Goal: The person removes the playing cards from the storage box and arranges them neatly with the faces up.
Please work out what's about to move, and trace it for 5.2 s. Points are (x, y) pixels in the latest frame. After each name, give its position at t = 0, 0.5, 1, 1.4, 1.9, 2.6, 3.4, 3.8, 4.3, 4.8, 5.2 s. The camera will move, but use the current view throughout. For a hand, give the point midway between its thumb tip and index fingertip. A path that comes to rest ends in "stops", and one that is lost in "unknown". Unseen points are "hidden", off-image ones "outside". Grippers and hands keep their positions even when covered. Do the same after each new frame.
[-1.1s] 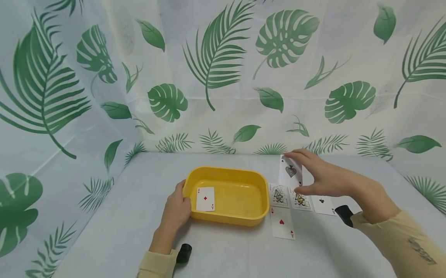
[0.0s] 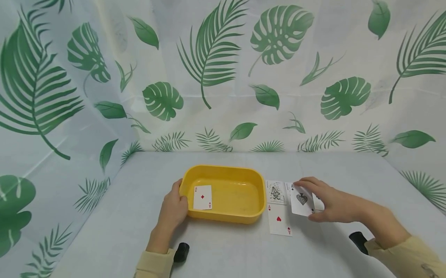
ace of spades playing card: (302, 199) (303, 216) (304, 221) stops
right hand: (306, 201) (307, 217) (307, 225) (307, 227) (306, 226) (305, 216) (298, 200) (292, 192) (283, 183) (266, 173) (255, 171)

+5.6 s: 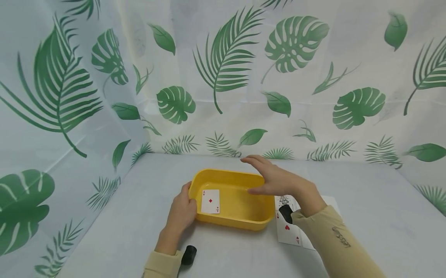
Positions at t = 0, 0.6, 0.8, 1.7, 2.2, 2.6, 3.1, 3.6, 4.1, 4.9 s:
ace of diamonds playing card: (210, 201) (210, 201) (210, 201) (210, 201) (209, 201) (209, 201) (209, 200) (209, 198) (211, 196) (220, 193)
right hand: (251, 174) (232, 175) (227, 179) (217, 190) (214, 199) (215, 200) (215, 199) (216, 198) (217, 196) (225, 192)

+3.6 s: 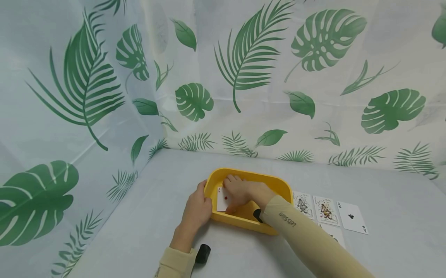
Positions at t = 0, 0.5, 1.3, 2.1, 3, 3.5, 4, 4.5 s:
ace of diamonds playing card: (224, 198) (227, 196) (236, 194) (254, 186) (288, 190) (309, 194) (324, 206) (340, 222)
right hand: (232, 198) (233, 197) (242, 194) (260, 187) (293, 191) (312, 196) (327, 207) (343, 222)

